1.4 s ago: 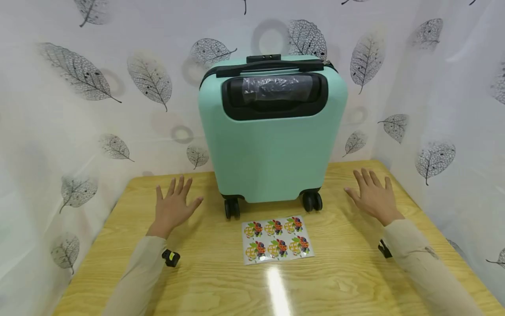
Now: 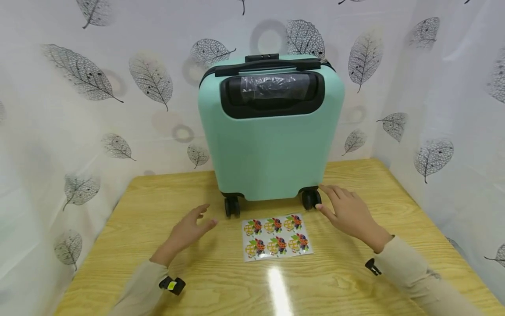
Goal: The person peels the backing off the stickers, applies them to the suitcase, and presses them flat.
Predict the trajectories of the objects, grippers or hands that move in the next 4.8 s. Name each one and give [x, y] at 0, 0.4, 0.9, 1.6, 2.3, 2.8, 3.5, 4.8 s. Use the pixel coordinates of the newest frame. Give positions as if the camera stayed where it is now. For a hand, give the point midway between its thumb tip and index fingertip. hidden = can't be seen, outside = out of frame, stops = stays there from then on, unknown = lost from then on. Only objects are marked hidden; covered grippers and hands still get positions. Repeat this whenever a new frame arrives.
left hand: [212, 212] [221, 227] [235, 228] [243, 227] [246, 228] stops
right hand: [319, 197] [301, 210] [278, 219] [259, 228] [254, 229] stops

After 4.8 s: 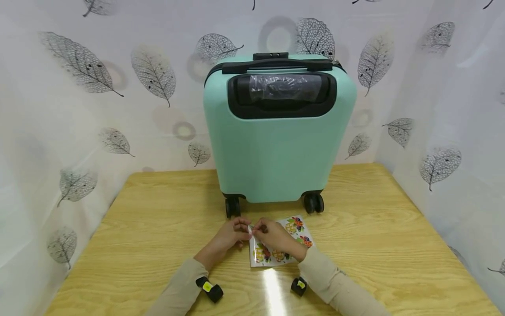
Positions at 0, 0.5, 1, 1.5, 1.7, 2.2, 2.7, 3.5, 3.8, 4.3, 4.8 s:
colorful floral sticker: [257, 230] [258, 231] [259, 231] [263, 230] [265, 229] [271, 226] [278, 224] [284, 221] [284, 220] [281, 217] [278, 217]
left hand: [251, 231] [250, 232] [251, 231] [251, 231] [251, 232] [251, 232] [250, 231] [245, 226] [253, 222] [269, 228] [277, 228]
right hand: [252, 233] [255, 233] [259, 231] [267, 228] [270, 227] [279, 224] [286, 223] [293, 220] [293, 219] [291, 217] [286, 217]

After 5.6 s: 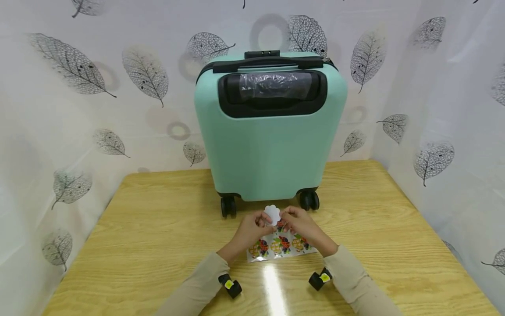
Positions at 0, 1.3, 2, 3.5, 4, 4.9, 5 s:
colorful floral sticker: [271, 215] [274, 213] [274, 213] [268, 178] [265, 165] [253, 145] [252, 145]
left hand: [273, 227] [265, 215] [265, 214] [257, 183] [253, 170] [241, 150] [240, 149]
right hand: [280, 217] [283, 216] [283, 217] [277, 180] [273, 166] [263, 146] [262, 145]

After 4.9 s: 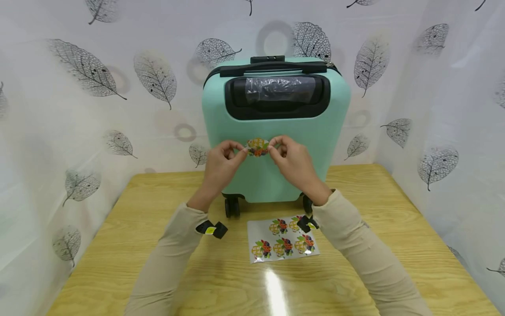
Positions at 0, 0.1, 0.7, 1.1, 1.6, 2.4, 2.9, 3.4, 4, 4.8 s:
colorful floral sticker: [257, 147] [256, 146] [256, 141] [258, 138] [260, 136] stops
left hand: [246, 151] [245, 150] [244, 146] [245, 143] [248, 141] [248, 140] [247, 139] [246, 138] [252, 142] [255, 137]
right hand: [268, 147] [267, 146] [267, 141] [269, 138] [272, 136] [273, 135] [272, 135] [278, 136] [267, 142] [262, 136]

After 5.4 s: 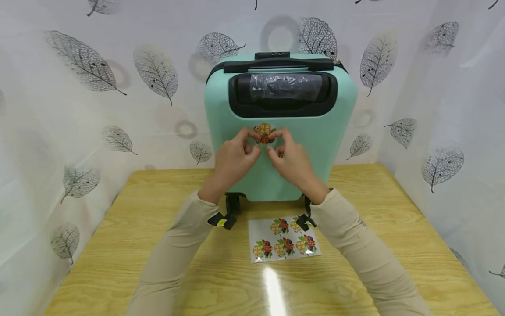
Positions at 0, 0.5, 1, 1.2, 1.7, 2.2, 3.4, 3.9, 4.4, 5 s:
left hand: [257, 142] [257, 152] [255, 164] [252, 171] [244, 195] [238, 221] [251, 240] [254, 242] [259, 242] [262, 242]
right hand: [268, 141] [267, 150] [271, 162] [274, 169] [277, 190] [281, 218] [268, 246] [266, 248] [264, 251] [262, 250]

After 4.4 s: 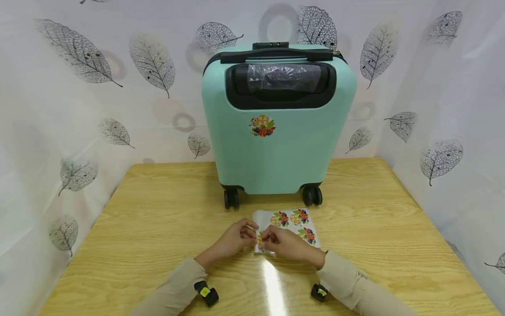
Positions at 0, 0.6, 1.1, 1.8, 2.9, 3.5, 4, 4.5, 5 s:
colorful floral sticker: [264, 241] [265, 242] [263, 241] [264, 241] [264, 242] [264, 240] [266, 237] [275, 231] [281, 227]
right hand: [262, 244] [260, 243] [258, 241] [260, 241] [263, 241] [265, 240] [271, 237] [283, 231] [292, 226]

